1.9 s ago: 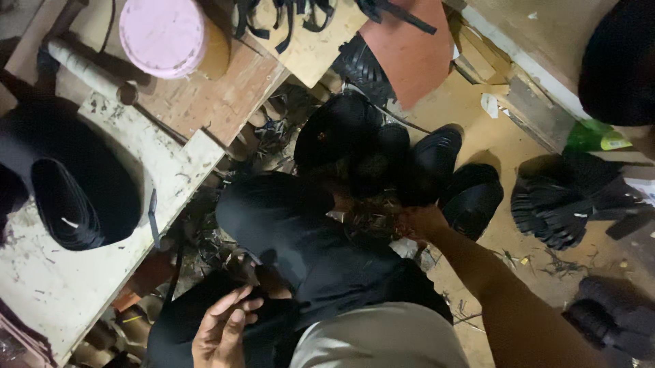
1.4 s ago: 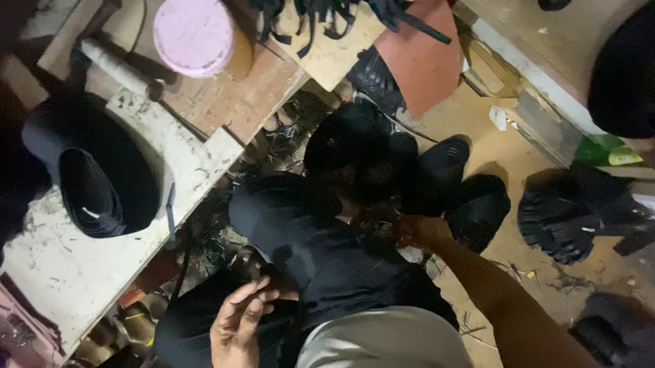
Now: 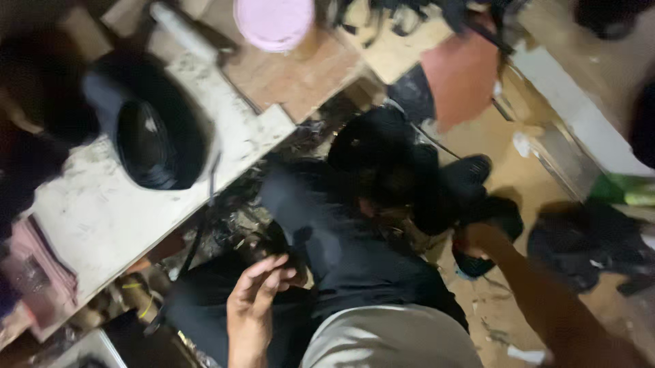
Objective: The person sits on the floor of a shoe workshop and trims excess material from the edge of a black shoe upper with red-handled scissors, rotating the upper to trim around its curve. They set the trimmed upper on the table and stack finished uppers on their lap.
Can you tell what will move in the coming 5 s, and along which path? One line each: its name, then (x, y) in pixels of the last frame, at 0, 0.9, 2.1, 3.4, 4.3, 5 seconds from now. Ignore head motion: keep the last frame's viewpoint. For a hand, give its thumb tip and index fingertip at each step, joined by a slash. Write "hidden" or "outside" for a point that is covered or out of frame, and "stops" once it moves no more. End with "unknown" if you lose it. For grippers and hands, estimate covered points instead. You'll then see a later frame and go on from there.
red-handled scissors: hidden (357, 205) (322, 211) (359, 244) (341, 258) (339, 269)
black shoe upper: (145, 121) (145, 121) (274, 305) (224, 309) (236, 294) (223, 331)
left hand: (273, 276)/(274, 259) (245, 193)/(204, 160) (290, 270)/(283, 247) (281, 293)/(257, 255) (275, 278)/(232, 248) (267, 288)/(242, 261)
right hand: (448, 242)/(460, 242) (349, 231)/(350, 216) (322, 248)/(324, 221) (383, 259)/(361, 226) (362, 284)/(344, 243) (355, 295)/(341, 259)

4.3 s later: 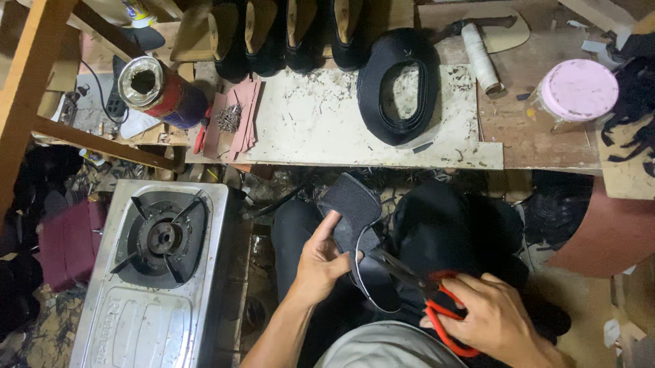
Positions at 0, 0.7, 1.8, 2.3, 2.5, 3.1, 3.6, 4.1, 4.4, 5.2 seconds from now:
red-handled scissors: (424, 287) (415, 293) (401, 292) (397, 290) (396, 290) (399, 294) (398, 298) (396, 294) stops
black shoe upper: (360, 243) (331, 261) (364, 254) (361, 252) (361, 250) (347, 268) (343, 289) (346, 288) (349, 285) (355, 289)
left hand: (358, 257)/(342, 209) (347, 259)/(339, 223) (363, 269)/(343, 225) (361, 267)/(340, 223) (361, 267)/(339, 222) (355, 259)/(344, 243) (338, 255)/(332, 230) (338, 252)/(331, 233) (342, 251)/(337, 233) (348, 255)/(342, 232)
right hand: (427, 321)/(437, 278) (413, 325)/(424, 288) (398, 319)/(408, 277) (393, 321)/(407, 283) (395, 313)/(405, 294) (393, 325)/(407, 307) (398, 325)/(406, 296) (401, 321)/(408, 288) (394, 323)/(405, 289) (394, 314)/(399, 299)

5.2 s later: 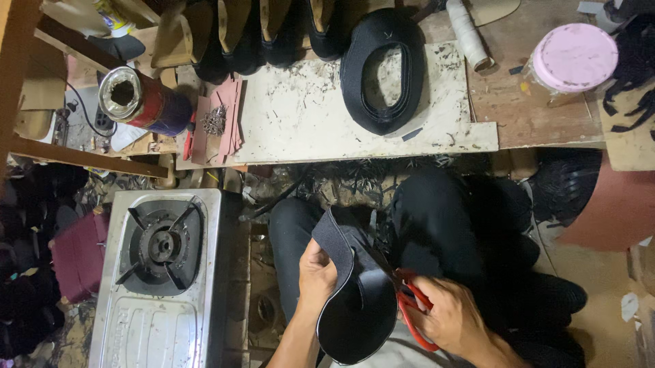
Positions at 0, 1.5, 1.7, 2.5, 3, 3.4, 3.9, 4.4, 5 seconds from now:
red-handled scissors: (396, 282) (393, 283) (402, 292) (398, 288) (397, 285) (399, 286) (406, 292) (386, 308) (402, 289)
black shoe upper: (354, 284) (349, 278) (350, 278) (353, 280) (349, 273) (345, 273) (342, 266) (340, 275) (333, 273)
left hand: (348, 249)/(341, 226) (347, 250)/(337, 222) (344, 246)/(339, 224) (352, 250)/(346, 230) (344, 249)/(335, 222) (344, 246)/(332, 221) (341, 244)/(330, 218) (341, 244)/(334, 225) (338, 254)/(330, 219)
right hand: (398, 306)/(403, 289) (394, 318)/(404, 292) (397, 317)/(399, 297) (394, 314)/(405, 299) (394, 316)/(406, 293) (397, 315)/(407, 293) (399, 316)/(407, 301) (392, 349)/(399, 313) (396, 316)/(410, 300)

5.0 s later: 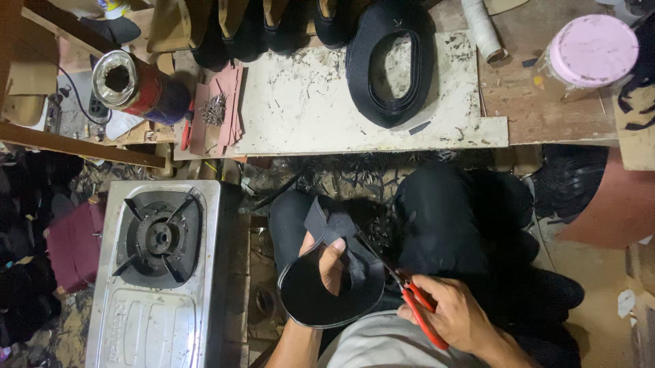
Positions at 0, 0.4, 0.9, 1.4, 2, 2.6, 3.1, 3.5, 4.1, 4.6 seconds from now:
black shoe upper: (334, 268) (345, 275) (354, 281) (356, 277) (356, 271) (336, 271) (360, 275) (346, 275) (346, 271) (346, 269)
left hand: (340, 249)/(331, 213) (348, 245)/(336, 218) (353, 250)/(347, 229) (353, 246)/(350, 226) (350, 246)/(345, 222) (346, 249)/(339, 219) (350, 248)/(343, 223) (356, 254)/(350, 230) (353, 256)/(343, 216) (353, 256)/(347, 223)
right hand: (397, 312)/(411, 296) (407, 312)/(416, 298) (395, 306)/(406, 293) (396, 305)/(409, 292) (393, 302)/(405, 289) (400, 304)/(397, 288) (399, 310)/(406, 279) (391, 302)/(400, 271) (390, 310)/(400, 285) (389, 303)/(397, 277)

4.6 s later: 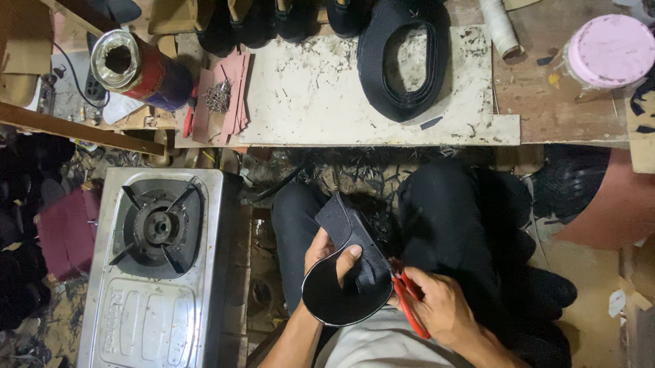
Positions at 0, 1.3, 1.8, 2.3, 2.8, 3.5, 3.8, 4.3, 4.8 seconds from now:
red-handled scissors: (395, 274) (414, 267) (417, 266) stops
black shoe upper: (349, 264) (347, 266) (349, 269) (358, 268) (353, 268) (362, 267) (365, 268) (359, 268) (357, 272)
left hand: (357, 250)/(351, 218) (352, 258)/(352, 221) (352, 260)/(351, 223) (361, 257)/(355, 227) (360, 259)/(359, 230) stops
right hand: (390, 298)/(399, 273) (417, 291)/(424, 260) (420, 292)/(427, 261) (421, 291)/(432, 266) (419, 290)/(431, 266) (425, 288)/(434, 263) (420, 291)/(429, 269) (419, 293)/(434, 264) (422, 296)/(435, 260)

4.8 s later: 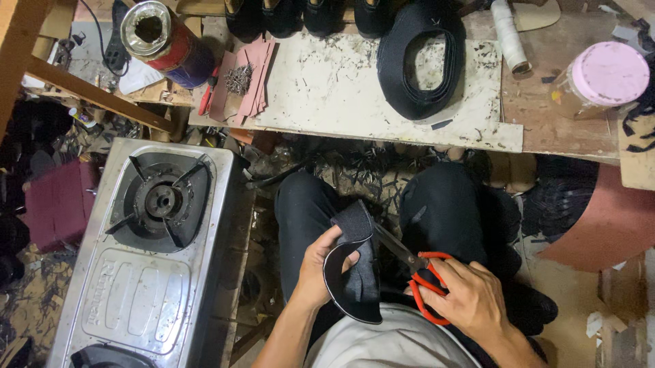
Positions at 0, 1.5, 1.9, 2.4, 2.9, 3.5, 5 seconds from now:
red-handled scissors: (416, 263) (420, 262) (420, 261) (418, 262) (420, 262) (419, 268) (404, 288)
black shoe upper: (354, 264) (354, 267) (349, 268) (345, 261) (351, 265) (348, 277) (351, 269)
left hand: (360, 255)/(358, 223) (361, 258)/(361, 226) (353, 264)/(361, 230) (354, 256)/(352, 239) (361, 258)/(359, 220) (358, 268)/(355, 226) (357, 255)/(344, 222)
right hand: (415, 293)/(430, 259) (424, 289)/(434, 256) (420, 290)/(434, 254) (414, 292)/(431, 257) (426, 293)/(435, 257) (417, 299)/(428, 260) (401, 317)/(413, 288)

